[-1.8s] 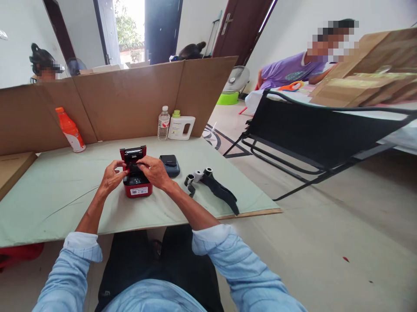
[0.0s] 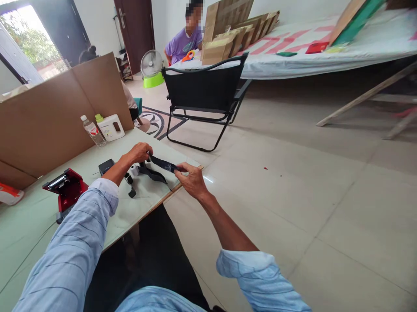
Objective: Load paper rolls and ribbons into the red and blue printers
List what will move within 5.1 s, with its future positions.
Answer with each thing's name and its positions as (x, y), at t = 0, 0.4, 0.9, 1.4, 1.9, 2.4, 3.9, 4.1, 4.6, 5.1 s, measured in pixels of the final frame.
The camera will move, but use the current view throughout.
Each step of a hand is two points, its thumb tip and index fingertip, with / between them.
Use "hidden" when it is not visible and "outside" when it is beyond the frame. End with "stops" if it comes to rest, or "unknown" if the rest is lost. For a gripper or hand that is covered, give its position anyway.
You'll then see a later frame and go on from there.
paper roll with black strip: (155, 160) (150, 167) (149, 167) (149, 170) stops
white paper roll with black strip: (136, 170) (136, 170) (136, 169) (135, 168) (127, 178) (121, 202) (34, 236) (40, 226) (76, 202) (57, 217)
left hand: (145, 156)/(153, 156) (144, 160)/(152, 159) (135, 174)/(137, 167) (129, 171)/(136, 167) (125, 174)/(132, 172) (118, 200)/(124, 192) (54, 241)/(17, 215) (46, 233)/(30, 213) (64, 213)/(72, 196) (65, 227)/(48, 203)
right hand: (176, 170)/(174, 170) (170, 182)/(167, 181) (168, 182)/(165, 179) (168, 184)/(166, 176) (150, 194)/(152, 177) (121, 205)/(122, 197) (20, 243)/(28, 243) (36, 228)/(44, 226) (54, 212)/(63, 213) (50, 214)/(46, 219)

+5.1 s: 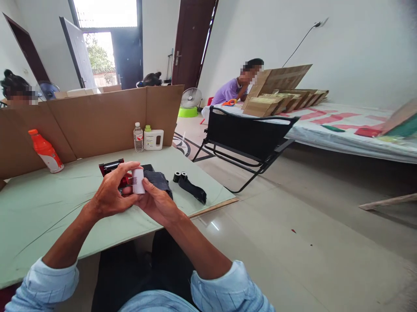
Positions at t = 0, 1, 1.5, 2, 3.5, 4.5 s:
white paper roll with black strip: (139, 181) (144, 185) (145, 189) (142, 194) (136, 219) (122, 185)
left hand: (137, 192)/(142, 167) (141, 198)/(143, 171) (138, 199)/(148, 175) (139, 205)/(146, 183) (131, 219)/(131, 218) (117, 187)/(119, 185)
right hand: (140, 175)/(125, 181) (148, 182)/(134, 184) (150, 186)/(133, 187) (148, 191)/(130, 196) (139, 217)/(136, 214) (124, 184)/(121, 185)

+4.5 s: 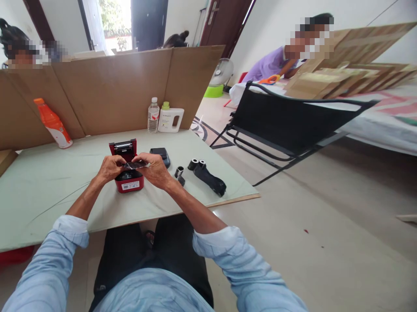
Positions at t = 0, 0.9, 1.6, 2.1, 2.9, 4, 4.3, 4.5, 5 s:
red and black printer: (128, 170) (126, 166) (127, 172) (128, 171) (128, 171) (95, 171) stops
white paper roll with black strip: (130, 166) (129, 180) (94, 181) stops
left hand: (125, 167)/(127, 165) (113, 156)/(115, 145) (120, 185)/(120, 169) (120, 185)/(120, 171) (124, 186)/(119, 166) (88, 185)/(82, 168) (138, 171)/(138, 152) (154, 167)/(153, 142) (156, 169)/(158, 143)
right hand: (133, 165)/(130, 166) (136, 187)/(127, 182) (138, 185)/(136, 162) (138, 183)/(136, 166) (136, 186)/(139, 166) (118, 186)/(116, 169) (137, 183)/(135, 181) stops

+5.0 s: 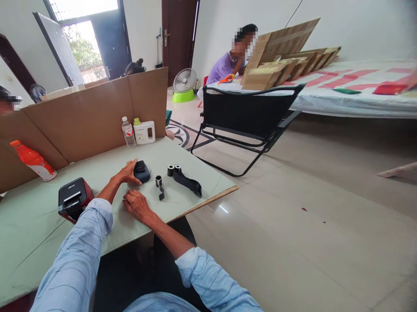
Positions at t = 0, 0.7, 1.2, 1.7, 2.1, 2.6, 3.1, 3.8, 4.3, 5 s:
small blue printer: (141, 172) (123, 182) (120, 194) stops
left hand: (141, 185)/(139, 160) (124, 195)/(117, 168) (121, 206)/(110, 184) (122, 207)/(113, 189) (121, 206)/(113, 191) (120, 206)/(115, 193) (120, 206)/(115, 193) (118, 200)/(117, 192) (116, 189)/(118, 192) (120, 205)/(117, 195)
right hand: (124, 201)/(123, 201) (131, 191)/(131, 192) (125, 201)/(126, 187) (125, 203)/(125, 188) (125, 203)/(124, 188) (125, 203)/(125, 187) (125, 203)/(123, 188) (125, 202)/(123, 189) (124, 196)/(123, 188) (128, 194)/(122, 189)

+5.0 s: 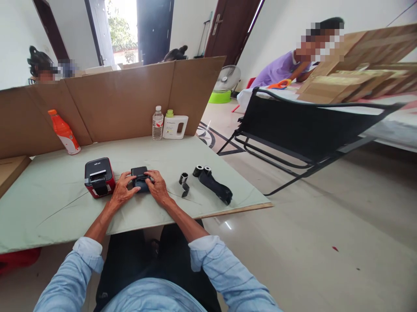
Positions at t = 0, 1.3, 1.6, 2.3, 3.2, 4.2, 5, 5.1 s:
left hand: (138, 188)/(137, 178) (138, 189)/(135, 178) (128, 177)/(132, 178) (129, 177)/(131, 172) (132, 178)/(133, 169) (135, 178)/(134, 167) stops
right hand: (147, 179)/(143, 174) (141, 184)/(144, 170) (139, 185)/(143, 170) (138, 187)/(144, 169) (138, 190)/(146, 170) (139, 189)/(148, 169) stops

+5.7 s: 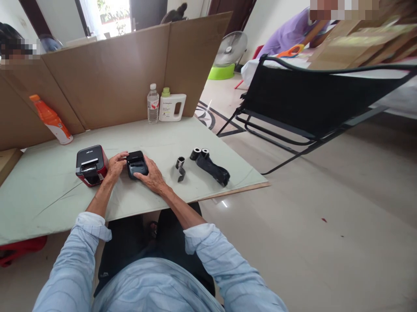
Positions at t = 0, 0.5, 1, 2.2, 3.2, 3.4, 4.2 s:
small black ribbon roll: hidden hidden hidden (135, 159) (132, 156) (136, 160) (172, 161)
right hand: (135, 174)/(142, 153) (135, 173)/(140, 156) (135, 173)/(138, 160) (139, 162)/(136, 157) (134, 155)/(130, 155) (140, 161)/(135, 160) (174, 170)/(171, 173)

